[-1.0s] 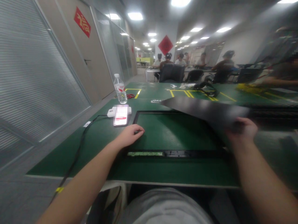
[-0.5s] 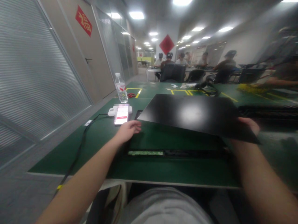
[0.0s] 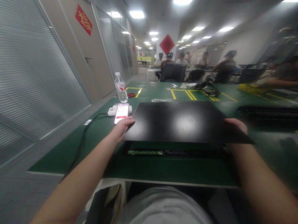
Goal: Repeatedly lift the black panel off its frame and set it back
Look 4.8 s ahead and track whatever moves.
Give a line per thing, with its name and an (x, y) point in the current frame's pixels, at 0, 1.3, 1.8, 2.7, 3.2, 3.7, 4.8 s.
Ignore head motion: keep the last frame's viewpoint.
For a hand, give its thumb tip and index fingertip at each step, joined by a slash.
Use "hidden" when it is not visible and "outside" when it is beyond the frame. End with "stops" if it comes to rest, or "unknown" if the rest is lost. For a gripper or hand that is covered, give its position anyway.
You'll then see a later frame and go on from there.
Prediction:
black flat panel: (179, 121) (164, 124) (167, 125) (165, 125) (166, 124) (167, 125) (169, 126)
left hand: (134, 120)/(138, 117) (129, 118)/(131, 114) (135, 120)/(135, 117) (132, 119)/(133, 116) (134, 120)/(134, 116) (134, 120)/(135, 117) (137, 121)/(138, 118)
right hand: (222, 121)/(224, 120) (209, 125)/(209, 122) (212, 125)/(212, 122) (212, 122)/(211, 121) stops

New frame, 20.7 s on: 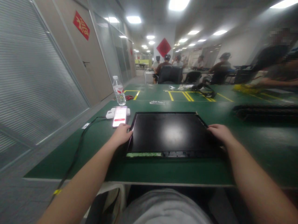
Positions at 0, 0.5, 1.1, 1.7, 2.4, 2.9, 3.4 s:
black flat panel: (170, 131) (170, 129) (169, 129) (169, 130) (169, 130) (170, 128) (175, 120)
left hand: (132, 131)/(131, 130) (133, 126)/(135, 124) (135, 127)/(133, 122) (136, 123)/(133, 120) (140, 127)/(139, 122) (140, 125)/(139, 117) (134, 120)/(134, 112)
right hand: (208, 129)/(207, 129) (207, 129)/(207, 129) (207, 128)/(207, 129) (207, 129)/(207, 129) (207, 129)/(207, 129) (206, 126)/(206, 123) (215, 120)/(212, 118)

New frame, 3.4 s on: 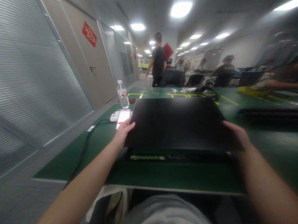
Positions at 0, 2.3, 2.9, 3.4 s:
black flat panel: (178, 123) hidden (222, 117) (195, 117)
left hand: (137, 123)/(138, 115) (136, 137)/(144, 133) (141, 135)/(144, 132) (135, 124)/(136, 121)

